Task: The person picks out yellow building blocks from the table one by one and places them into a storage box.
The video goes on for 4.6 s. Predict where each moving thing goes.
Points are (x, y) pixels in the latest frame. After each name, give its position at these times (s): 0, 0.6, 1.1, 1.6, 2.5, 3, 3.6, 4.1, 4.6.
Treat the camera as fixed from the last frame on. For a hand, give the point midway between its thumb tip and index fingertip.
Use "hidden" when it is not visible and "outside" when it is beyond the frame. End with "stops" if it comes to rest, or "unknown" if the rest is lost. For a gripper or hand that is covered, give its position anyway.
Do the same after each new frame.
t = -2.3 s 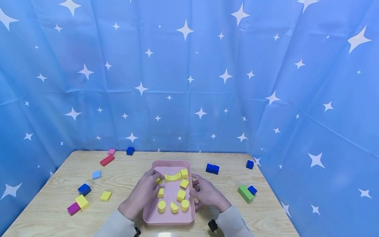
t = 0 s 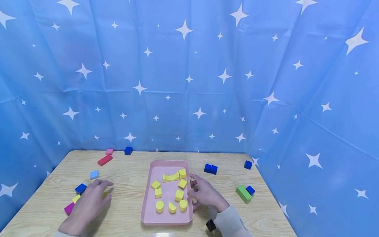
flat yellow square block: hidden (104, 195) (105, 194) (105, 194) (109, 191) (115, 188) (129, 185) (141, 187) (149, 191)
left hand: (116, 191) (114, 195) (113, 196) (113, 196) (117, 192) (124, 189) (138, 186) (150, 188) (158, 194)

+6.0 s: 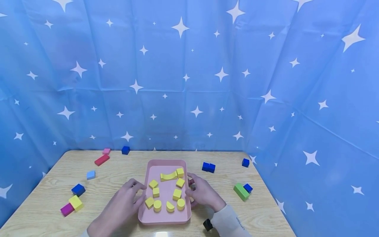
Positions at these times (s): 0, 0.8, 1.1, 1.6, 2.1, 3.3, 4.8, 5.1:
yellow rectangular block: (76, 203) (76, 203) (76, 203) (76, 203) (76, 203) (76, 201) (110, 189) (122, 187)
left hand: (151, 194) (124, 190) (113, 189) (97, 193) (89, 199) (83, 206) (118, 190) (131, 189)

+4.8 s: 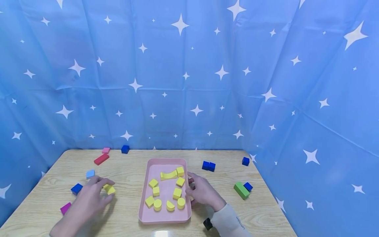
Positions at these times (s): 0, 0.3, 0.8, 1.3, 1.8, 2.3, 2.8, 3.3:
yellow rectangular block: (110, 189) (122, 187) (142, 186) (156, 188) (163, 192) (166, 193) stops
left hand: (118, 190) (131, 188) (151, 188) (165, 193) (172, 194) (173, 195) (170, 195) (164, 192)

